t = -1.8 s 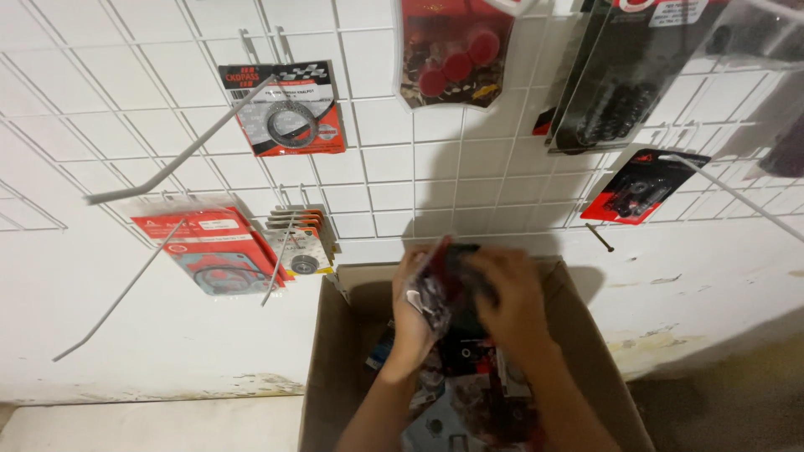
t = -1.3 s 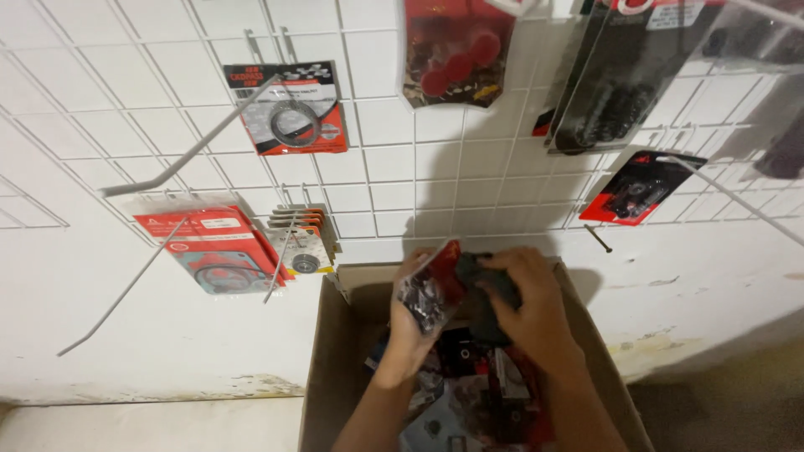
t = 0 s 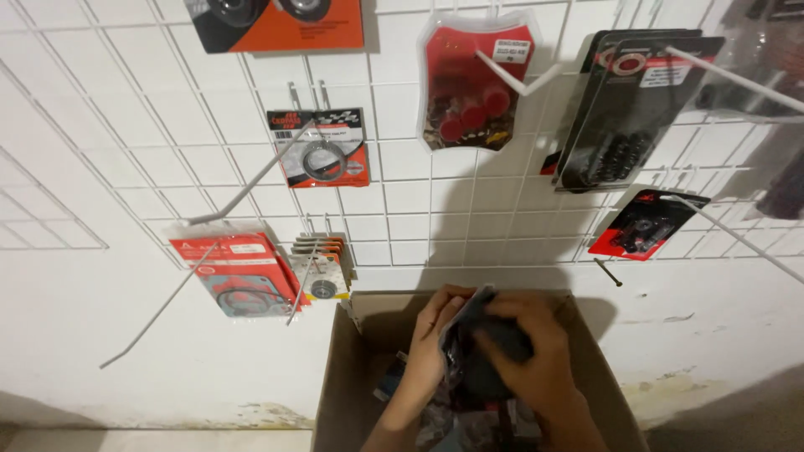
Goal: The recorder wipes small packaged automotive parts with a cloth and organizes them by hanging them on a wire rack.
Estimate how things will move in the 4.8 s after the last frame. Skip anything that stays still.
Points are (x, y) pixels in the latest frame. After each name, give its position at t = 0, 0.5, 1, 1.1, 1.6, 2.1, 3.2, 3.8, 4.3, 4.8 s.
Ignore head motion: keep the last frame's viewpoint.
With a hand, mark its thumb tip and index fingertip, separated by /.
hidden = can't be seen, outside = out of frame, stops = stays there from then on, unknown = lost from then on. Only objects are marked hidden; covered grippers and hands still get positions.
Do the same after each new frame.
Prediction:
red and clear blister pack of parts: (460, 326) (450, 306) (467, 306) (468, 304) (448, 323) (456, 344) (455, 334) (485, 341) (459, 343) (441, 322)
dark grey cloth: (490, 352) (453, 369) (470, 387) (471, 389) (464, 378) (504, 330) (503, 320) (467, 347) (472, 327) (494, 330)
left hand: (461, 301)/(479, 295) (436, 282)/(454, 286) (451, 285)/(470, 291) (452, 284)/(471, 288) (439, 294)/(458, 293) (457, 301)/(480, 306) (455, 294)/(474, 305) (475, 303)/(492, 301) (471, 295)/(484, 301) (453, 290)/(466, 290)
right hand: (482, 343)/(488, 311) (442, 351)/(434, 334) (451, 358)/(453, 332) (451, 365)/(450, 339) (456, 358)/(453, 339) (498, 342)/(489, 316) (508, 321)/(484, 303) (475, 352)/(454, 338) (495, 339)/(473, 321) (500, 356)/(475, 326)

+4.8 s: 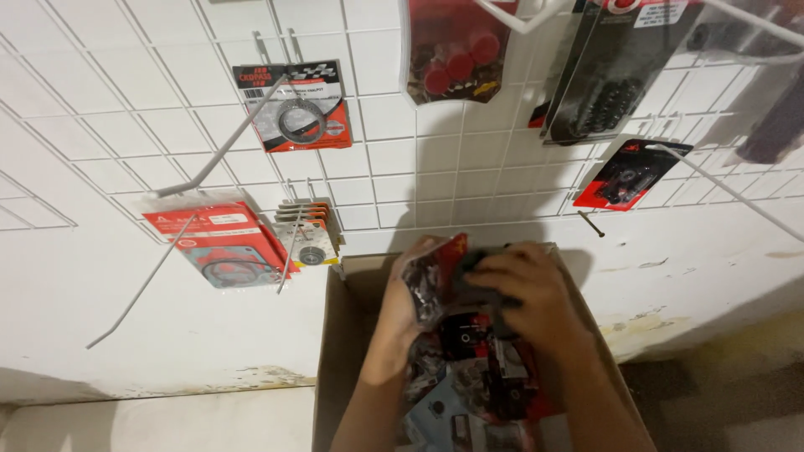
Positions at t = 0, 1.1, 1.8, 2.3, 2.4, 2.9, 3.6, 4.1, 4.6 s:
red and clear blister pack of parts: (432, 281) (448, 305) (435, 278) (440, 296) (449, 291) (458, 255) (435, 259) (453, 256) (446, 264)
dark grey cloth: (484, 286) (463, 312) (458, 321) (477, 316) (497, 304) (504, 303) (515, 276) (452, 291) (465, 269)
left hand: (443, 249)/(456, 249) (458, 269)/(479, 258) (436, 258)/(455, 250) (435, 260)/(463, 256) (427, 263)/(463, 250) (463, 271)/(457, 228) (411, 250)/(412, 221) (420, 243)/(450, 231) (420, 231)/(447, 219)
right hand: (490, 309)/(466, 283) (480, 331)/(449, 306) (485, 338)/(442, 324) (481, 313)/(472, 289) (497, 272)/(500, 248) (480, 282)/(489, 227) (518, 271)/(533, 221) (463, 323)/(438, 297) (470, 279)/(452, 278)

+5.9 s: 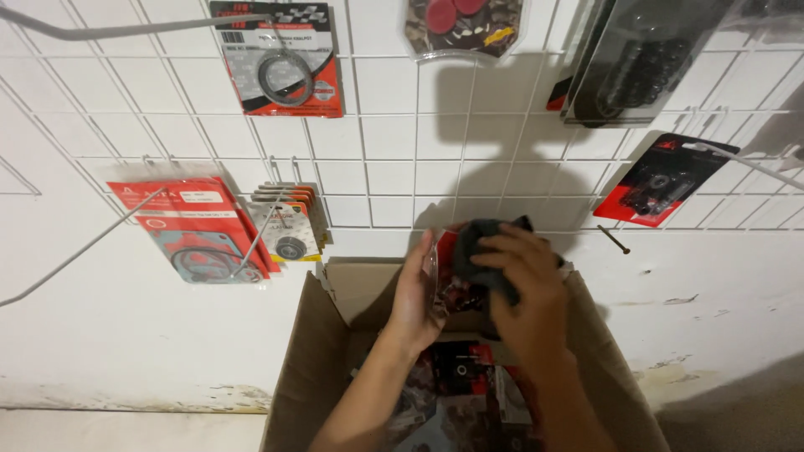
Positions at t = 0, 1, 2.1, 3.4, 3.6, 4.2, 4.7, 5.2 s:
red and clear blister pack of parts: (455, 272) (456, 280) (425, 248) (459, 271) (464, 261) (454, 267) (445, 259) (455, 234)
dark grey cloth: (487, 259) (489, 264) (463, 282) (493, 275) (466, 292) (497, 260) (455, 264) (447, 257)
left hand: (425, 233)/(469, 227) (430, 231)/(458, 233) (369, 204)/(427, 208) (426, 216)/(449, 224) (432, 222)/(460, 230) (410, 222)/(458, 226) (414, 214)/(456, 224) (412, 199)/(454, 208)
right hand: (489, 292)/(471, 268) (494, 270)/(474, 262) (473, 302)/(448, 292) (499, 274)/(473, 264) (458, 299)/(439, 290) (499, 260)/(476, 248) (463, 277)/(439, 269) (456, 273)/(429, 264)

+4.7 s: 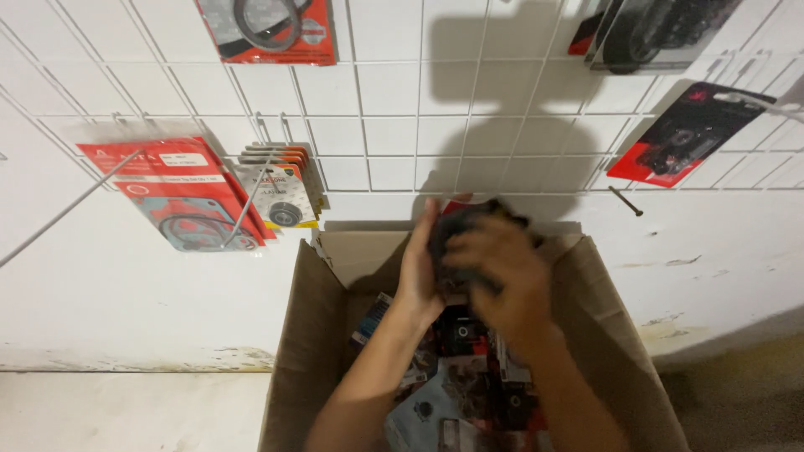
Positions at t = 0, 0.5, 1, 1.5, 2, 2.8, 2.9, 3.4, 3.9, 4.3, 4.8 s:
red and clear blister pack of parts: (455, 239) (465, 212) (460, 221) (466, 197) (437, 187) (451, 172) (456, 180) (445, 210) (438, 188) (448, 209) (424, 201)
dark grey cloth: (467, 246) (459, 240) (492, 200) (502, 186) (448, 187) (465, 209) (461, 225) (503, 224) (513, 200) (448, 224) (427, 243)
left hand: (420, 190)/(466, 200) (418, 174)/(463, 181) (429, 144)/(461, 158) (443, 109)/(464, 128) (407, 123)/(456, 129) (415, 108)/(475, 115) (407, 120)/(466, 129) (449, 211)/(434, 144) (411, 164)/(435, 157) (410, 175)/(429, 167) (376, 175)/(415, 173)
right hand: (476, 260)/(450, 253) (469, 257)/(439, 247) (498, 204)/(469, 201) (514, 180)/(488, 168) (464, 203)/(430, 198) (492, 203)/(461, 202) (473, 230)/(443, 233) (461, 200)/(510, 162) (508, 205)/(530, 152) (473, 232)/(443, 193) (436, 260)/(417, 233)

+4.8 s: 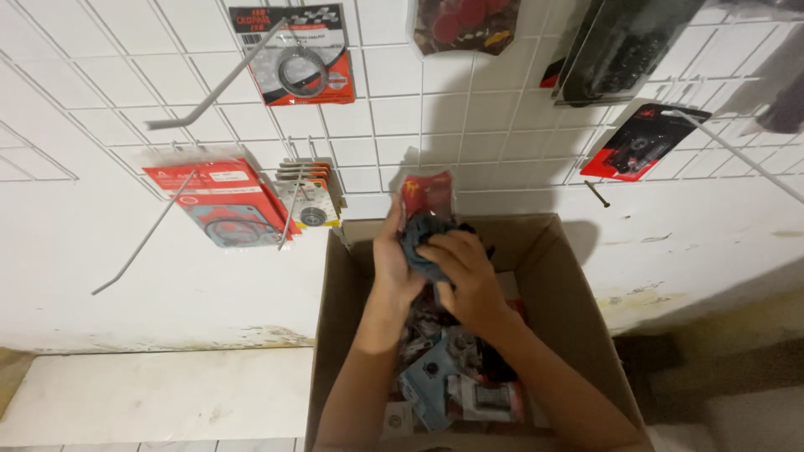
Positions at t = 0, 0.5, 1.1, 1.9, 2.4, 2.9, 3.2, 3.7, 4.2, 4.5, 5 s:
red and clear blister pack of parts: (427, 211) (434, 232) (441, 213) (428, 212) (446, 217) (450, 217) (462, 222) (460, 231) (467, 248) (465, 255) (459, 233)
dark grey cloth: (432, 246) (446, 228) (443, 252) (459, 237) (449, 254) (465, 234) (464, 239) (491, 229) (482, 226) (480, 227) (506, 225)
left hand: (388, 192)/(419, 188) (411, 194)/(434, 185) (394, 193)/(430, 189) (393, 191)/(429, 185) (403, 186)/(438, 185) (422, 193)/(453, 187) (429, 204)/(456, 197) (432, 205)/(458, 195) (442, 210)/(469, 206) (447, 217)/(473, 216) (439, 201)/(469, 196)
right hand: (439, 259)/(424, 239) (461, 235)/(442, 212) (457, 264)/(426, 249) (480, 259)/(443, 238) (472, 266)/(441, 244) (488, 248)/(460, 225) (481, 250)/(459, 229) (501, 235)/(481, 212) (493, 237)/(475, 217) (489, 240)/(467, 220) (517, 235)/(497, 208)

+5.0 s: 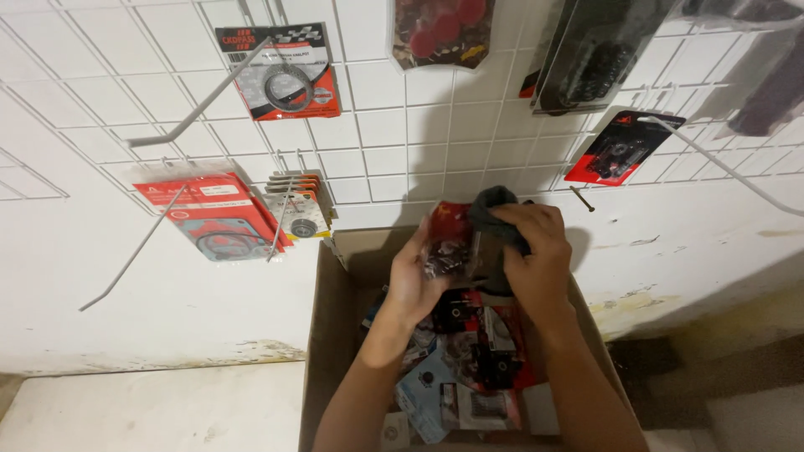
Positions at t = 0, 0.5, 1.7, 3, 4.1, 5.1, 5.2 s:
red and clear blister pack of parts: (450, 241) (461, 265) (461, 258) (440, 231) (440, 233) (456, 235) (449, 249)
dark grey cloth: (495, 232) (473, 235) (472, 228) (447, 255) (467, 248) (442, 268) (460, 241)
left hand: (429, 210)/(459, 204) (442, 224)/(465, 221) (444, 223)/(462, 215) (417, 216)/(437, 216) (414, 209)/(442, 206) (421, 219)/(450, 216) (428, 218)/(459, 217)
right hand: (506, 242)/(486, 215) (485, 241)/(466, 226) (477, 234)/(458, 218) (476, 267)/(449, 248) (484, 265)/(461, 247) (462, 282)/(437, 265) (470, 249)/(449, 234)

